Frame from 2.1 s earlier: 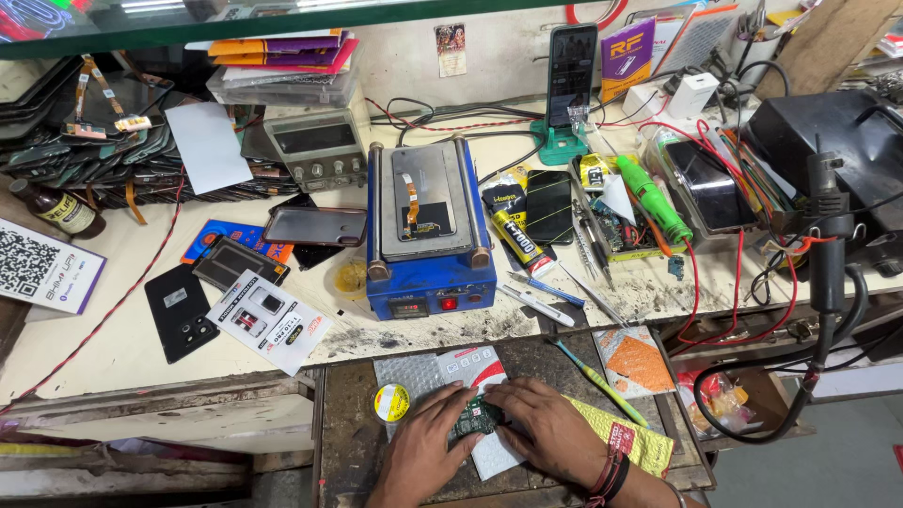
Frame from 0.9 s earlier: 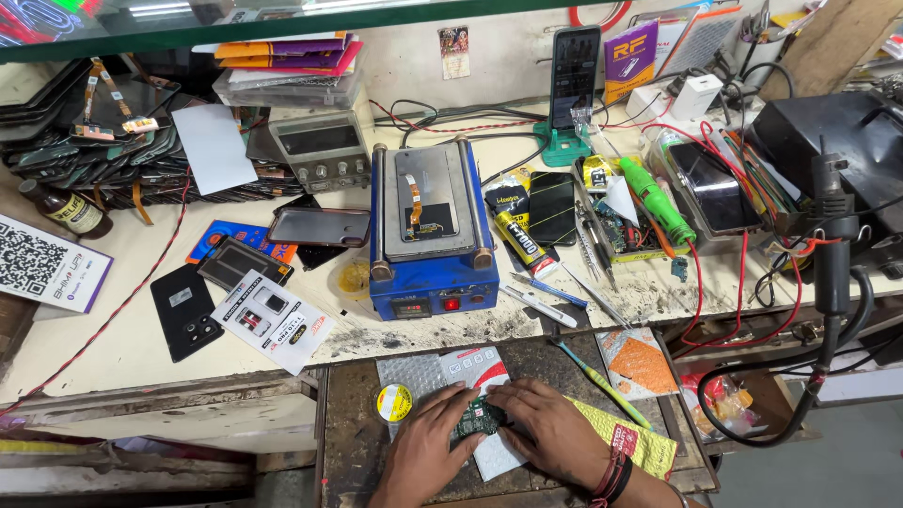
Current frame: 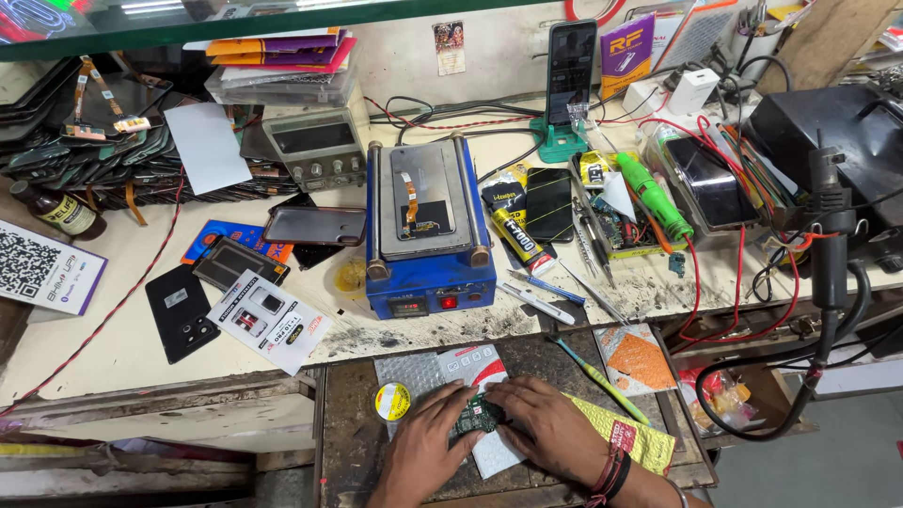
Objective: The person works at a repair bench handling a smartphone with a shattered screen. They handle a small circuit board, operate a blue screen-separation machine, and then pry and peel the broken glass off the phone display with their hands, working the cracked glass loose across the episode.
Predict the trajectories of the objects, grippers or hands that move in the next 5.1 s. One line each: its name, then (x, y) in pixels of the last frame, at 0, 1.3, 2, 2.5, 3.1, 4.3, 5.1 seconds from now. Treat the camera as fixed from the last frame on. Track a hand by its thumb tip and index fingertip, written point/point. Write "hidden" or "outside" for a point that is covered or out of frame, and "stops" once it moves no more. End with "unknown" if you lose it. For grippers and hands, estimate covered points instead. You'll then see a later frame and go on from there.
small green circuit board: (477, 415) (476, 417) (478, 415) (478, 411) (479, 409) (487, 393) (479, 412)
left hand: (483, 431)/(472, 383) (482, 435)/(471, 387) (480, 434)/(471, 387) (480, 433)/(470, 385) (484, 422)/(476, 376) (496, 362)/(494, 349) (415, 422)/(402, 382)
right hand: (502, 432)/(490, 394) (509, 432)/(485, 392) (510, 422)/(485, 402) (508, 435)/(488, 413) (587, 103)/(584, 105) outside/(558, 6) (630, 275)/(619, 259)

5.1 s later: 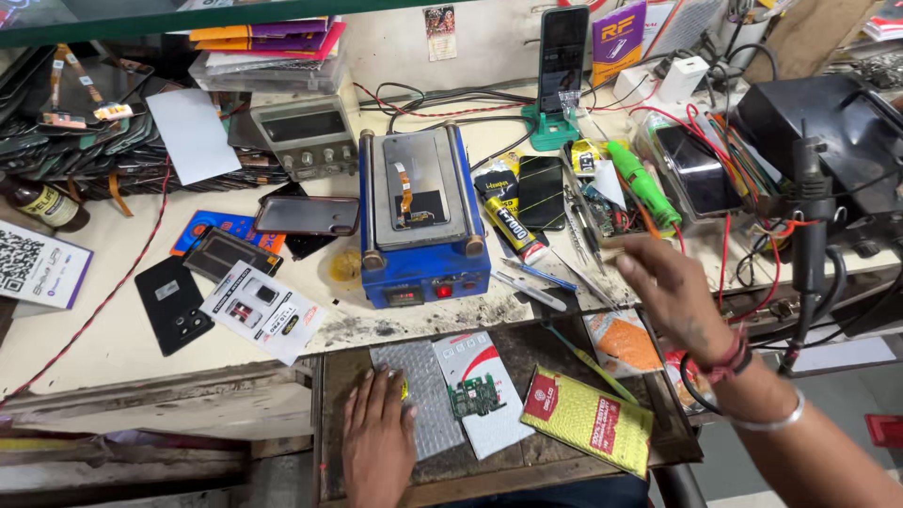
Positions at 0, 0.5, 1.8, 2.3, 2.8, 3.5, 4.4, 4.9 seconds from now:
yellow spool of cutting wire: (401, 389) (401, 393) (476, 452) (428, 440) (443, 474) (406, 470) (387, 470) (340, 454)
left hand: (412, 408)/(398, 370) (424, 411)/(412, 379) (467, 456)/(463, 411) (404, 422)/(430, 403) (435, 462)/(454, 439) (407, 470)/(416, 438) (386, 472)/(399, 446) (334, 468)/(349, 431)
right hand: (621, 263)/(610, 247) (587, 354)/(575, 335) (503, 470)/(497, 453) (518, 401)/(500, 402) (499, 461)/(491, 466) (663, 389)/(634, 402) (888, 327)/(859, 350) (660, 465)/(670, 479)

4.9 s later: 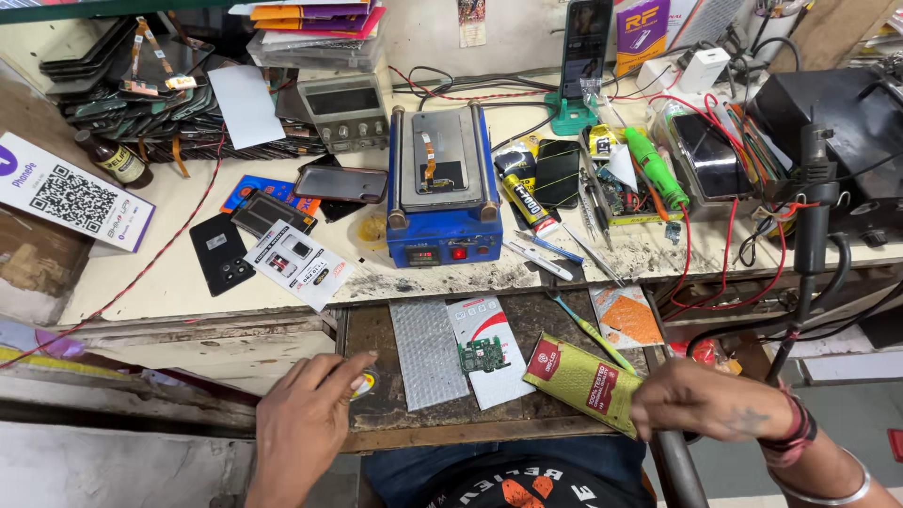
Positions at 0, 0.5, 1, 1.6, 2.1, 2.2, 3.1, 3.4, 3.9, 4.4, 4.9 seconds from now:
yellow spool of cutting wire: (360, 382) (454, 406) (382, 346) (341, 225) (346, 199) (346, 196) (349, 192) stops
left hand: (355, 382)/(369, 353) (441, 409)/(470, 394) (399, 341)/(397, 326) (361, 243)/(380, 211) (362, 221)/(382, 188) (363, 218)/(382, 186) (365, 208)/(385, 181) (366, 208)/(385, 180) (371, 213)/(388, 183) stops
right hand: (644, 411)/(653, 427) (664, 272)/(656, 279) (558, 305)/(544, 284) (537, 229)/(506, 210) (530, 221)/(505, 205) (532, 223)/(506, 204) (548, 226)/(513, 204) (549, 226)/(514, 201) (551, 228)/(516, 204) (561, 227)/(524, 212) (562, 225)/(526, 209)

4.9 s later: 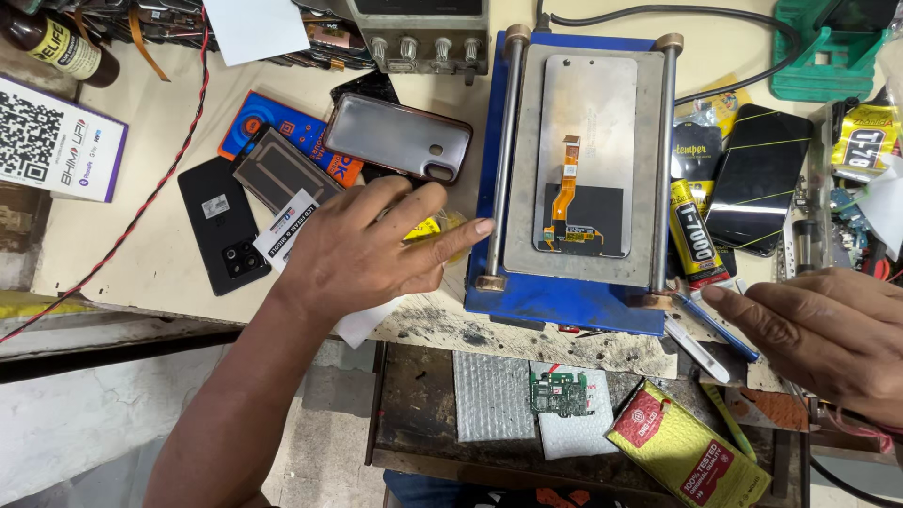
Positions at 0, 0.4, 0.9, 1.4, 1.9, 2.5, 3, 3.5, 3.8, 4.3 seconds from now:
yellow spool of cutting wire: (422, 230) (411, 219) (406, 215) (412, 216) (426, 221) (424, 223) (425, 223) (416, 223) (411, 222) (424, 222)
left hand: (442, 256)/(484, 227) (434, 245)/(480, 213) (433, 246)/(477, 206) (433, 238)/(477, 206) (447, 240)/(485, 212) (444, 245)/(487, 214) (445, 247)/(489, 215) (439, 254)/(480, 212) (435, 254)/(481, 211) (445, 239)/(490, 213)
right hand: (765, 335)/(712, 297) (738, 354)/(697, 301) (734, 339)/(694, 302) (733, 334)/(699, 300) (758, 339)/(713, 299) (757, 331)/(712, 294) (756, 317)/(717, 287) (743, 307)/(708, 278) (730, 308)/(707, 283) (754, 310)/(716, 280)

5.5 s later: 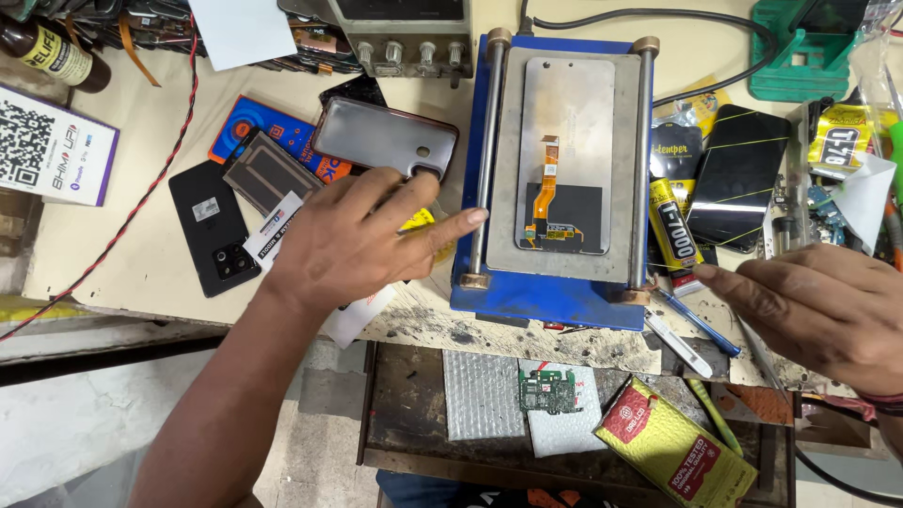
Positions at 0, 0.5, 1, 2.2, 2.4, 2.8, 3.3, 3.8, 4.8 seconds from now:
yellow spool of cutting wire: (416, 222) (383, 209) (390, 211) (381, 210) (374, 210) (397, 218) (410, 223) (389, 205) (381, 184)
left hand: (438, 229)/(480, 209) (408, 229)/(453, 195) (414, 232)/(460, 201) (398, 230)/(446, 199) (391, 226)/(441, 196) (416, 230)/(465, 204) (427, 236)/(476, 210) (408, 235)/(455, 197) (398, 211)/(444, 169)
right hand: (747, 299)/(707, 270) (705, 292)/(677, 267) (697, 293)/(678, 267) (697, 275)/(669, 251) (700, 274)/(655, 249) (718, 255)/(682, 230) (729, 254)/(700, 236) (721, 266)/(677, 238) (702, 251)/(648, 222)

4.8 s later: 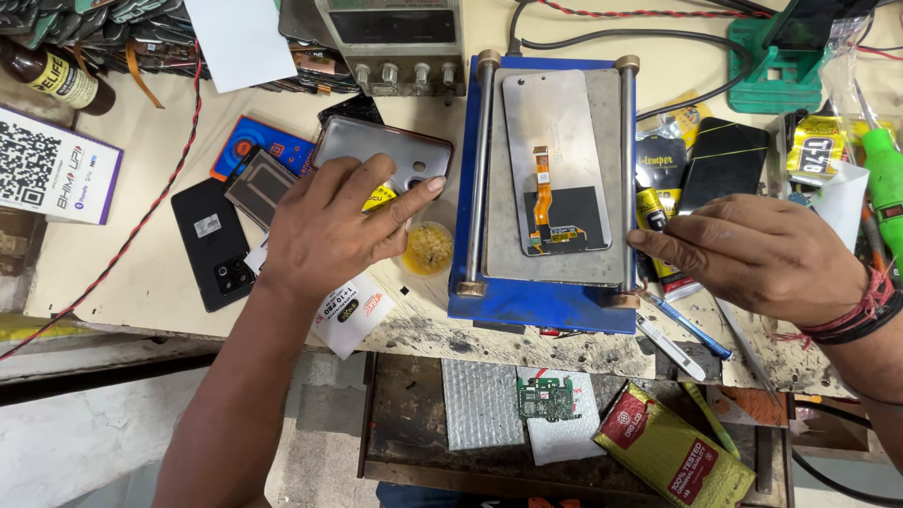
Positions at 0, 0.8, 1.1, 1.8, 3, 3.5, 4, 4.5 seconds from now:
yellow spool of cutting wire: (380, 198) (410, 162) (447, 132) (457, 123) (386, 186) (384, 209) (397, 225) (408, 242)
left hand: (396, 223)/(439, 182) (435, 192)/(468, 139) (463, 177)/(485, 126) (479, 162)/(494, 117) (405, 222)/(453, 192) (411, 261)/(450, 220) (419, 261)/(461, 232) (426, 271)/(468, 238)
right hand: (688, 255)/(635, 228) (681, 261)/(650, 235) (682, 261)/(655, 238) (684, 265)/(654, 239) (603, 245)/(614, 226) (713, 256)/(650, 235) (709, 247)/(664, 228) (721, 225)/(673, 211)

